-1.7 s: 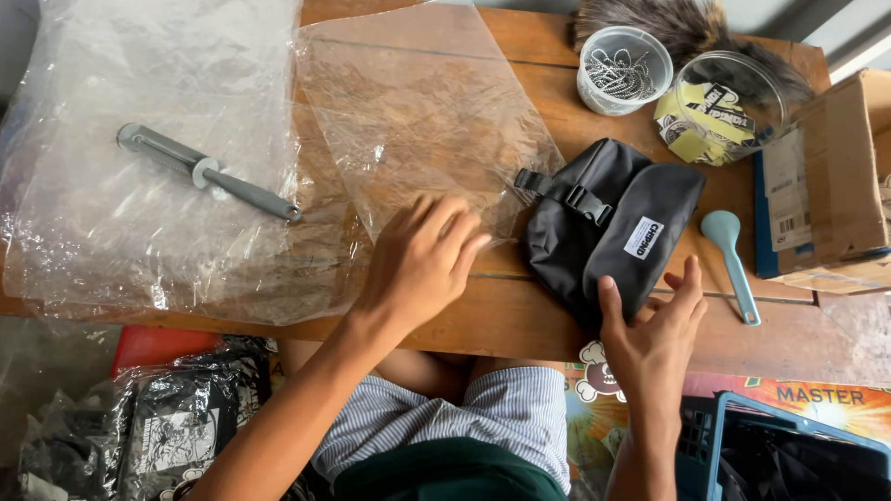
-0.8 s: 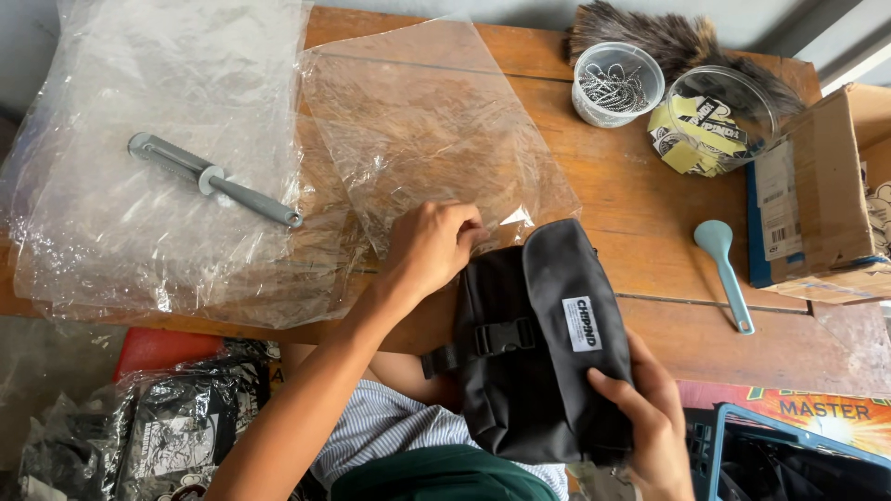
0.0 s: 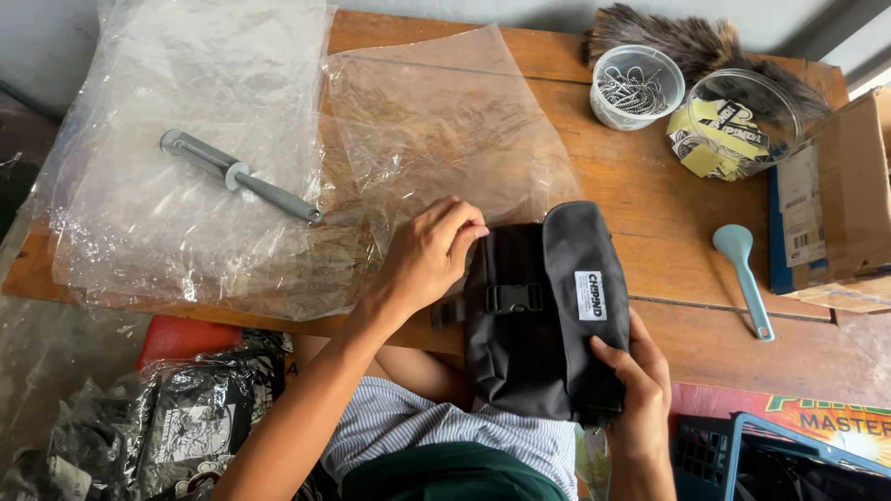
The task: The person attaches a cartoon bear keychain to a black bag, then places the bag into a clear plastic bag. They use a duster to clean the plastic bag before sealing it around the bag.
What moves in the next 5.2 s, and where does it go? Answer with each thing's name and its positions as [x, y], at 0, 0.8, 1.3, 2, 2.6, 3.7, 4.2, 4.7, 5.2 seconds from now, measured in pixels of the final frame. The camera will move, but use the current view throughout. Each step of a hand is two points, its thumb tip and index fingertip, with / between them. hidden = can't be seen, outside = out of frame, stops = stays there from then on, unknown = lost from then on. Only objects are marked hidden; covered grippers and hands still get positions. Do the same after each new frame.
black buckle pouch: [543, 313] [556, 276] [533, 246] [513, 255] [489, 252] [459, 230] [459, 230] [450, 230] [460, 227]
clear plastic bag: [445, 139] [435, 156] [429, 150] [434, 152] [445, 147] [441, 165] [430, 174] [405, 167] [390, 172]
skull-shaped hang tag: hidden hidden [479, 358] hidden hidden hidden [398, 364] [435, 327] [445, 321]
left hand: [478, 224]/[474, 232] [435, 276]/[435, 279] [435, 290]/[441, 277] [493, 236]/[480, 234] [514, 302]/[539, 279] [463, 276]/[444, 276] [379, 297]/[358, 277] [377, 304]/[362, 270] [369, 303]/[348, 279]
right hand: [599, 343]/[591, 304] [567, 312]/[600, 286] [532, 308]/[593, 275] [482, 331]/[543, 278] [574, 216]/[569, 209] [568, 281]/[571, 259] [431, 368]/[416, 361] [421, 292]/[424, 273] [471, 339]/[429, 297]

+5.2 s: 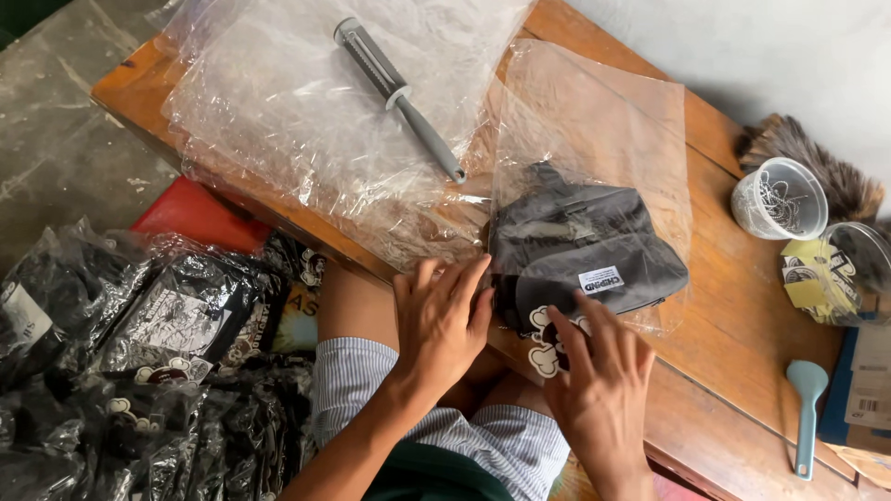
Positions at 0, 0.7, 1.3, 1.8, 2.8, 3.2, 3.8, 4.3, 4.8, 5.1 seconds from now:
black buckle pouch: [585, 253] [589, 233] [591, 233] [593, 231] [593, 214] [599, 170] [594, 130] [603, 102] stops
clear plastic bag: [592, 178] [592, 169] [598, 175] [598, 172] [592, 179] [600, 180] [594, 186] [606, 190] stops
skull-shaped hang tag: [557, 341] [557, 305] [561, 297] [551, 275] [552, 248] [550, 197] [539, 162] [552, 123] [549, 153] [549, 153]
left hand: [489, 289]/[486, 259] [489, 284]/[500, 253] [494, 268]/[511, 265] [510, 313]/[510, 291] [541, 348]/[556, 306] [548, 356]/[546, 312] [549, 356]/[553, 304] [555, 358]/[564, 307] [596, 356]/[588, 347] [688, 346]/[682, 320]
right hand: [571, 368]/[558, 312] [563, 319]/[556, 306] [586, 315]/[562, 297] [560, 303]/[565, 286] [561, 323]/[577, 268] [548, 264]/[586, 209] [545, 207]/[585, 151] [545, 150]/[595, 114] [618, 295]/[676, 240] [735, 377]/[777, 314]

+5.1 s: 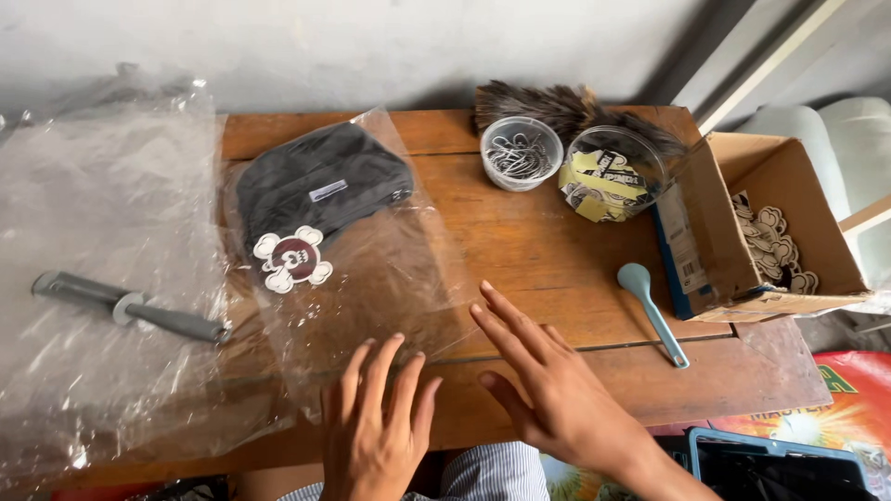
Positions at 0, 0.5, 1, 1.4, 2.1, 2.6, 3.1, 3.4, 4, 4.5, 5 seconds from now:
black buckle pouch: [323, 184] [323, 184] [323, 184] [323, 184] [323, 184] [323, 184] [323, 184] [323, 184] [319, 180] [388, 244] [405, 259]
clear plastic bag: [351, 257] [351, 257] [351, 257] [351, 257] [357, 270] [301, 284] [287, 291] [285, 299] [344, 250] [354, 337] [397, 333]
skull-shaped hang tag: [292, 259] [292, 259] [292, 259] [292, 259] [292, 259] [292, 259] [292, 259] [292, 259] [297, 252] [255, 271] [308, 282]
rectangular logo sticker: hidden hidden hidden [672, 132] outside [271, 355] [216, 241] [221, 241] [294, 203] hidden hidden
left hand: [439, 377]/[420, 358] [619, 288]/[605, 270] [595, 166]/[600, 165] [584, 140]/[601, 141] [322, 361]/[317, 355] [275, 361]/[273, 362] [288, 369]/[286, 363] [227, 378]/[217, 371] [282, 283]/[256, 279] [243, 326]/[219, 272] [272, 365]/[242, 306]
right hand: [482, 380]/[474, 308] [646, 178]/[634, 160] [622, 175]/[612, 176] [639, 141]/[650, 130] [430, 439]/[420, 434] [337, 281]/[318, 218] [341, 249]/[329, 179] [420, 394]/[372, 381] [419, 216]/[428, 208] [478, 213]/[478, 206] [493, 237]/[493, 232]

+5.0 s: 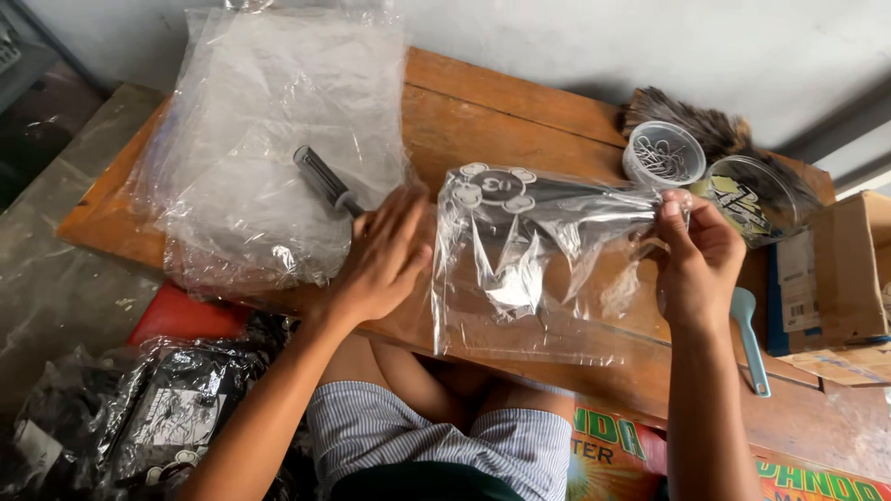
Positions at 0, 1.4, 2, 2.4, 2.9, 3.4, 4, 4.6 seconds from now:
black buckle pouch: [557, 206] [605, 193] [636, 242] [645, 259] [634, 262] [636, 264] [613, 242] [612, 248]
clear plastic bag: [546, 257] [612, 247] [623, 286] [633, 291] [630, 277] [637, 275] [612, 245] [605, 246]
skull-shaped hang tag: [494, 186] [542, 274] [554, 250] [562, 233] [573, 211] hidden hidden hidden
left hand: [428, 247]/[425, 190] [491, 286]/[468, 319] [531, 216]/[526, 239] [531, 207]/[499, 256] [542, 219]/[520, 235] [541, 240]/[522, 246] [568, 242]/[522, 189] [603, 239]/[626, 197]
right hand: [666, 204]/[665, 201] [716, 188]/[703, 196] [760, 221]/[748, 224] [773, 268]/[769, 253] [749, 271]/[748, 255] [742, 277]/[745, 275] [664, 282]/[707, 243] [681, 261]/[706, 218]

